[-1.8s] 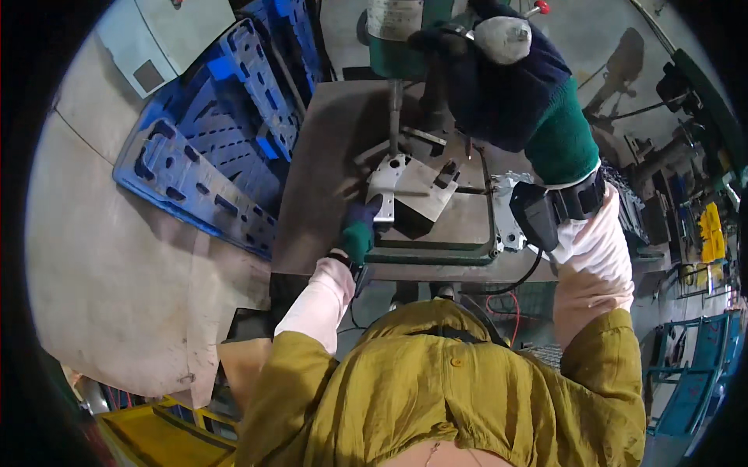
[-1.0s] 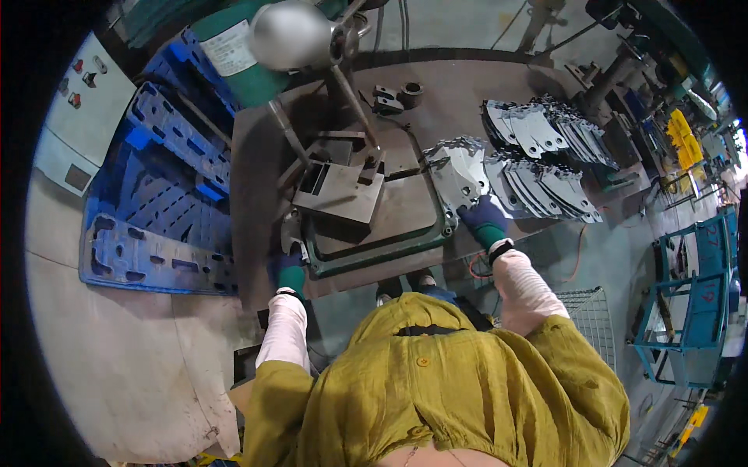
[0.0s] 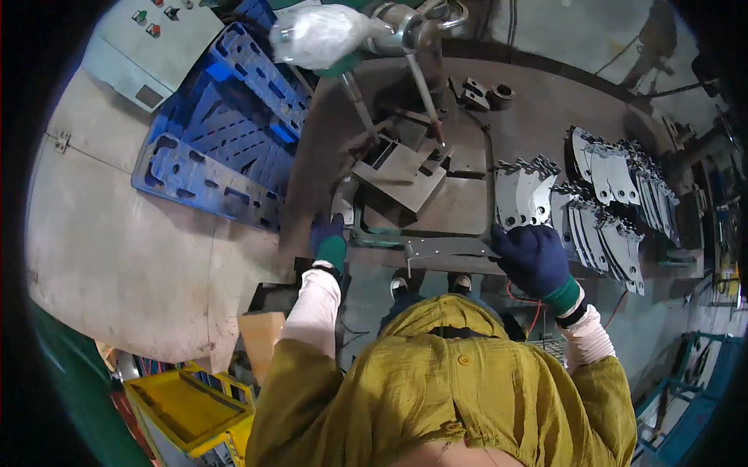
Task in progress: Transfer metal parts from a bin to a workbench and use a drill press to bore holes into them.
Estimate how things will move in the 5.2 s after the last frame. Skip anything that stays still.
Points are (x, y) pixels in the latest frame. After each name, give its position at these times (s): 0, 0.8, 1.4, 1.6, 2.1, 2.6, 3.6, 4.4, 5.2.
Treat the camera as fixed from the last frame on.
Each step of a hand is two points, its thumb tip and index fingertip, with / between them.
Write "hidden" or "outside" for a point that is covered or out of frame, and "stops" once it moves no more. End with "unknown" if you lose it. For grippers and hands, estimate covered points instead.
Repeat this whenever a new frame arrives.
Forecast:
drill press feed handle: (333, 35) (333, 35) (333, 35) (457, 17) (455, 80) (454, 104) (467, 90) (473, 69) (381, 23)
curved metal plate: (450, 248) (398, 242) (376, 186) (380, 172) (377, 169) (381, 171) (383, 172) (383, 171) (371, 173)
left hand: (340, 218)/(325, 211) (351, 211)/(357, 208) (369, 207)/(371, 201) (378, 181)/(382, 184) (373, 174)/(381, 189) (378, 179)/(377, 185) (378, 184)/(374, 185) (377, 181)/(374, 185) (359, 179)/(368, 183)
right hand: (506, 255)/(496, 231) (453, 259)/(435, 232) (420, 32)/(348, 53) outside/(328, 12) (385, 46)/(337, 62) (398, 126)/(402, 122) (435, 103)/(443, 94) (453, 81)/(463, 69) outside/(307, 24)

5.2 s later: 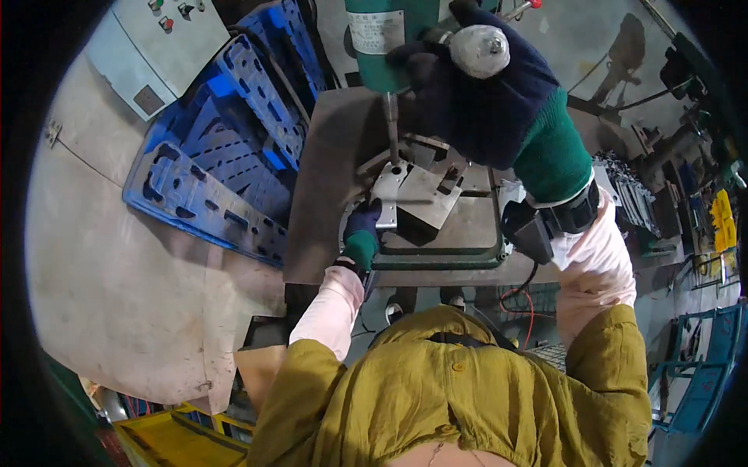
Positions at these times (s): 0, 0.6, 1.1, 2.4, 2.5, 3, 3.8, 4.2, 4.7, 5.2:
drill press feed handle: (477, 50) (473, 53) (473, 53) (473, 53) (473, 53) (482, 53) (466, 133) (460, 129) (468, 117) (472, 113)
curved metal plate: (385, 194) (349, 227) (355, 214) (351, 224) stops
curved metal plate: hidden hidden hidden (452, 254) (449, 250) (393, 195) stops
left hand: (374, 200)/(381, 205) (337, 236)/(338, 239) (357, 231)/(331, 226) (431, 257)/(441, 258) (431, 260)/(439, 259) (394, 211)/(393, 207) (390, 201)/(393, 209) (390, 204)/(392, 209) (392, 204)/(386, 216) (390, 204)/(390, 209)
right hand: (483, 15)/(433, 32) (536, 178)/(509, 186) (545, 230)/(546, 233) (499, 236)/(487, 217) (493, 230)/(481, 212) (514, 23)/(460, 36) (458, 96)/(419, 94) (440, 155)/(432, 141) (452, 134)/(457, 121) (457, 124)/(463, 116)

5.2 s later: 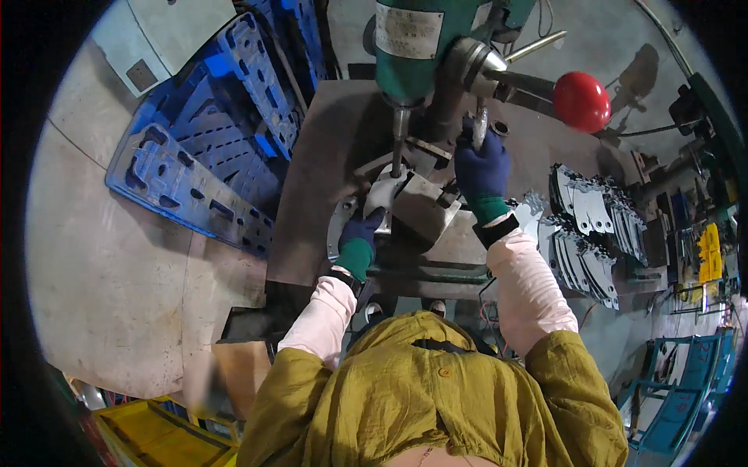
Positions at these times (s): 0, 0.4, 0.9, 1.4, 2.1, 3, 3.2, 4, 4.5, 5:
drill press feed handle: (479, 126) (485, 124) (508, 87) (472, 143) (466, 69) (466, 69) (466, 69) (466, 69) (513, 74) (522, 81)
curved metal plate: (381, 196) (381, 197) (380, 201) (384, 198) (366, 221) (338, 220) (336, 226) stops
curved metal plate: hidden hidden hidden hidden hidden (521, 231) (517, 225) (417, 244) (379, 198) (381, 196)
left hand: (381, 211)/(379, 215) (378, 210)/(375, 210) (383, 211)/(374, 205) (378, 207)/(378, 209) (352, 246)/(347, 234) (330, 242)/(320, 234) (325, 228)/(315, 223) (395, 256)/(401, 253) (382, 223)/(378, 219) (384, 207)/(386, 212)
right hand: (463, 138)/(470, 129) (464, 139)/(471, 128) (500, 89)/(508, 78) (448, 163)/(432, 164) (556, 175)/(522, 180) (511, 250)/(535, 244) (500, 252)/(514, 245) (456, 239)/(453, 217) (546, 85)/(473, 92) (539, 79)/(485, 71)

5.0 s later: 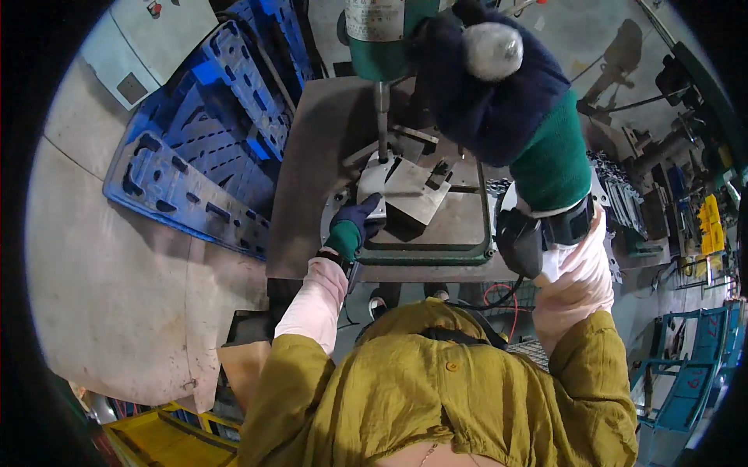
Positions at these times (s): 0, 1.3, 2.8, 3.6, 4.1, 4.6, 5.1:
drill press feed handle: (490, 50) (460, 110) (460, 106) (483, 45) stops
curved metal plate: (372, 184) (371, 182) (367, 185) (329, 226) (339, 208) (330, 219) (330, 219)
curved metal plate: hidden hidden hidden hidden hidden (506, 197) (511, 218)
left hand: (375, 195)/(378, 200) (376, 194)/(367, 201) (377, 193)/(360, 206) (316, 237)/(318, 244) (336, 225)/(314, 223) (323, 238)/(300, 224) (423, 253)/(418, 220)
right hand: (503, 44)/(450, 42) (440, 127)/(447, 115) (437, 134)/(434, 135) (525, 152)/(498, 160) (529, 215)/(529, 223) (488, 213)/(522, 200) (514, 245)/(509, 229)

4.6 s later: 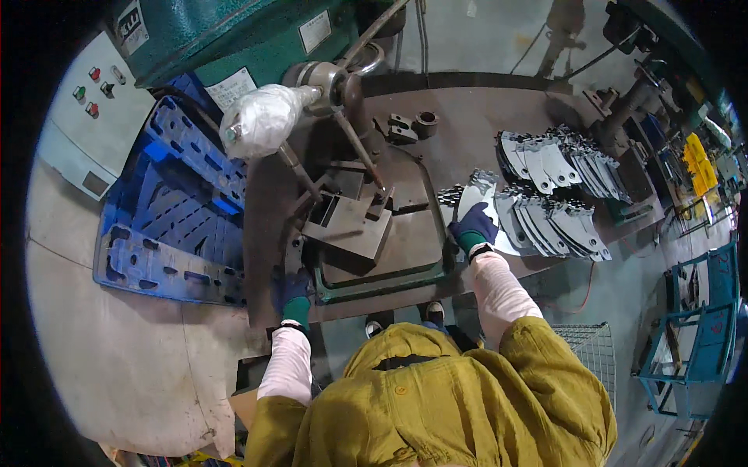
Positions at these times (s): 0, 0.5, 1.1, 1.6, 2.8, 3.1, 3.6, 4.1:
drill press feed handle: (269, 117) (269, 117) (269, 117) (433, 47) (416, 127) (420, 124) (415, 121) (412, 120)
curved metal plate: (471, 203) (469, 229) (332, 251) (331, 224) stops
left hand: (304, 277)/(281, 268) (380, 283)/(368, 254) (336, 271)/(338, 264) (333, 231)/(336, 233) (338, 231)/(326, 238) (339, 228)/(340, 238) (331, 231)/(335, 240) (334, 237)/(328, 239)
right hand: (455, 224)/(489, 202) (477, 256)/(471, 239) (397, 135)/(336, 156) (322, 53)/(263, 95) (352, 169)/(351, 160) (372, 157)/(372, 147) (368, 148)/(375, 132) (372, 144)/(374, 127)

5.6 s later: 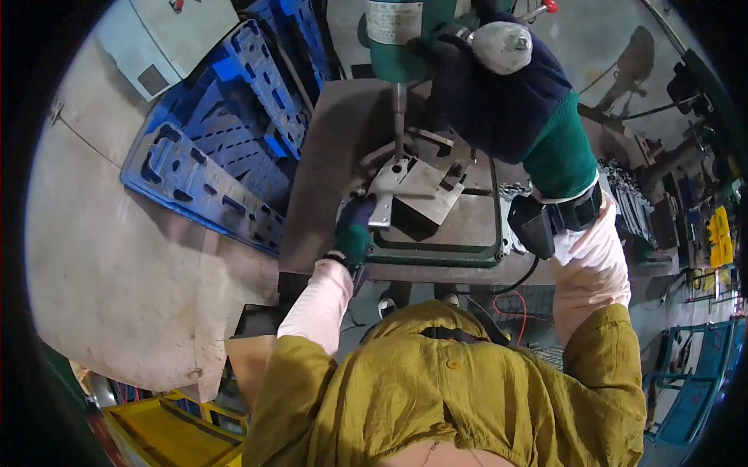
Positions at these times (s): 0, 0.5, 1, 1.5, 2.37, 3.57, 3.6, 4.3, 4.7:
drill press feed handle: (497, 46) (428, 39) stops
curved metal plate: (382, 191) (345, 214) (345, 211) (349, 216) stops
left hand: (373, 196)/(376, 198) (335, 224)/(331, 220) (340, 223)/(326, 218) (356, 244)/(330, 225) (340, 232)/(311, 229) (351, 248)/(338, 228) (353, 248)/(341, 228) (359, 260)/(354, 245) (420, 251)/(416, 224)
right hand: (494, 6)/(444, 12) (547, 163)/(522, 169) (517, 235)/(530, 234) (501, 248)/(515, 244) (508, 243)/(528, 231) (501, 246)/(505, 233) (502, 248)/(505, 234) (505, 243)/(512, 230) (531, 210)/(532, 216)

